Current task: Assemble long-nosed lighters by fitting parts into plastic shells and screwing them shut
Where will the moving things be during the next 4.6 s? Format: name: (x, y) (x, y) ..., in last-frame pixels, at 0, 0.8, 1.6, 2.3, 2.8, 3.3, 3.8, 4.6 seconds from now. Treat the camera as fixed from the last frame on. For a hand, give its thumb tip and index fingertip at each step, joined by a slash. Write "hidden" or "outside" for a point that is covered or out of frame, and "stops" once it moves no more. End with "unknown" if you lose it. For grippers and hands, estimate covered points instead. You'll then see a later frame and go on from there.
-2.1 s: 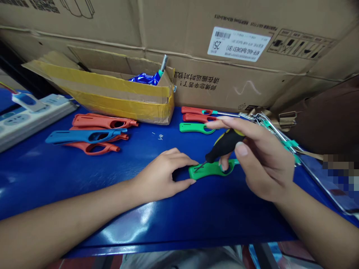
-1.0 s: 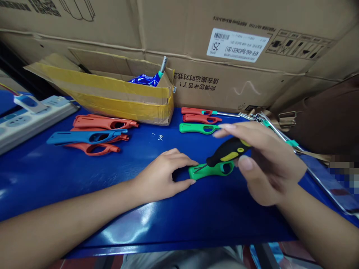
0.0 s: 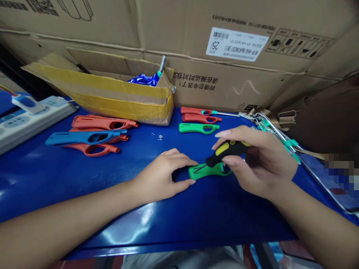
right hand: (222, 161)/(220, 137) (230, 163)/(220, 140) (225, 163)/(220, 137) (224, 167)/(219, 143) (227, 168)/(216, 141) (232, 164)/(219, 139) (223, 158)/(215, 133) (225, 165)/(214, 138)

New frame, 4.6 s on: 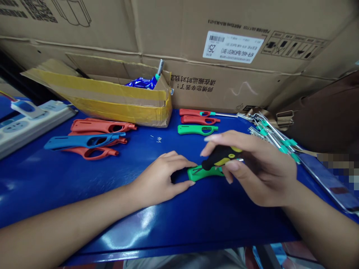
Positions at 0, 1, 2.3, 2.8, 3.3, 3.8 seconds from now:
black and yellow screwdriver: (220, 157) (222, 164) (225, 161) (228, 158) (224, 155) (219, 163)
green long-nosed lighter: (208, 173) (200, 173) (203, 173) stops
right hand: (223, 166)/(210, 141) (210, 177)/(206, 153) (210, 170)/(211, 153) (210, 165)/(217, 150) (210, 170)/(216, 147) (213, 175)/(211, 155)

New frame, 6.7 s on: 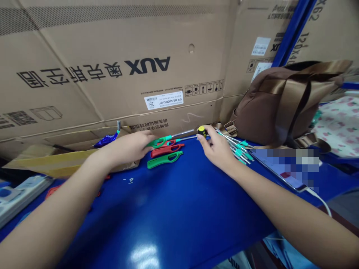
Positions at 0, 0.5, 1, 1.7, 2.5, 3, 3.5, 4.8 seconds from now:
black and yellow screwdriver: (202, 132) (196, 156) (198, 164) hidden hidden (215, 158) stops
green lighter shell half: (164, 159) (164, 159) (164, 159) (164, 159) (169, 177) (165, 195) (169, 205) (171, 205)
green lighter shell half: hidden hidden hidden hidden hidden hidden (163, 197) (168, 184)
left hand: (152, 146)/(158, 143) (167, 148)/(167, 142) unknown
right hand: (198, 135)/(198, 131) (186, 157)/(192, 158) (193, 169)/(195, 167) (207, 159)/(207, 154) (206, 158)/(197, 155) (175, 199)/(176, 189) (181, 191)/(180, 191) (183, 172)/(186, 175)

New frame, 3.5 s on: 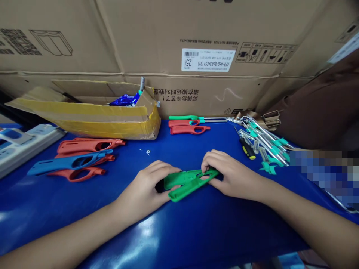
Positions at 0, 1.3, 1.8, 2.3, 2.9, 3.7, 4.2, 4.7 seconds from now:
green lighter shell half: (191, 188) (193, 188) (191, 182) (184, 177) (180, 181) (170, 185) (171, 191) (172, 187)
green lighter shell half: (183, 178) (190, 165) (187, 164) (182, 160) (176, 160) (171, 165) stops
metal nozzle tube with wires: hidden hidden hidden (264, 119) (245, 118) (208, 165) (206, 168) (206, 162)
left hand: (178, 186)/(184, 175) (176, 191)/(191, 178) (175, 180)/(183, 175) (168, 177)/(180, 173) (163, 178)/(171, 175) (146, 187)/(157, 186) (170, 198)/(174, 183) (172, 194)/(175, 175)
right hand: (206, 177)/(206, 176) (214, 157)/(216, 161) (260, 134)/(264, 128) (264, 127)/(265, 123) (246, 119)/(247, 125) (211, 168)/(208, 170) (203, 172)/(198, 164) (208, 164)/(207, 165)

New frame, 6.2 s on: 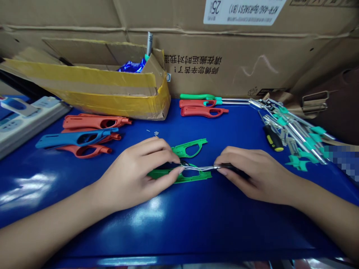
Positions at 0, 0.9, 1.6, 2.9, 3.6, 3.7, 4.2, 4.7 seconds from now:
green lighter shell half: (182, 176) (185, 178) (196, 176) (179, 174) (180, 171) (180, 171) (185, 173) (190, 174)
metal nozzle tube with wires: (218, 167) (215, 166) (214, 163) (211, 170) (211, 172) (211, 172) (218, 173) (222, 177)
left hand: (180, 168)/(182, 166) (179, 172)/(187, 167) (183, 184)/(192, 181) (174, 180)/(183, 164) (175, 177)/(180, 157) (175, 177)/(180, 158) (183, 179)/(188, 162) (187, 181)/(192, 164)
right hand: (222, 171)/(216, 168) (220, 171)/(210, 166) (217, 167)/(210, 164) (219, 173)/(211, 170) (219, 174)/(210, 174) (220, 174)/(210, 174) (218, 171)/(219, 176) (219, 173)/(225, 180)

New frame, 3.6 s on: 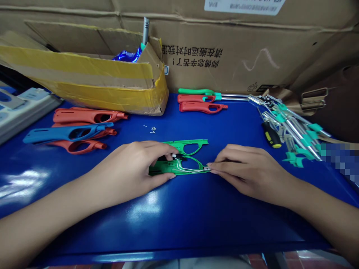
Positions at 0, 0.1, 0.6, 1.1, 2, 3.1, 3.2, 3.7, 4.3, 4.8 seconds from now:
green lighter shell half: (177, 167) (177, 168) (183, 169) (188, 171) (191, 175) (194, 178) (194, 178) (194, 178) (198, 178) (199, 177)
metal nozzle tube with wires: (209, 168) (209, 168) (216, 170) (220, 174) (226, 175) (206, 179) stops
left hand: (172, 173)/(178, 153) (172, 173)/(178, 154) (181, 175)/(186, 158) (185, 177)/(190, 161) (192, 181)/(200, 166) (191, 184)/(201, 171) (191, 184)/(201, 171) (193, 184)/(200, 169) (191, 185)/(197, 174) (192, 185)/(201, 172)
right hand: (217, 171)/(208, 170) (218, 171)/(208, 170) (216, 167)/(217, 172) (217, 170)/(222, 176) (208, 170)/(201, 166) (212, 176)/(200, 172) (212, 176)/(200, 172) (215, 178)/(201, 174) (215, 176)/(202, 173) (212, 176)/(204, 172)

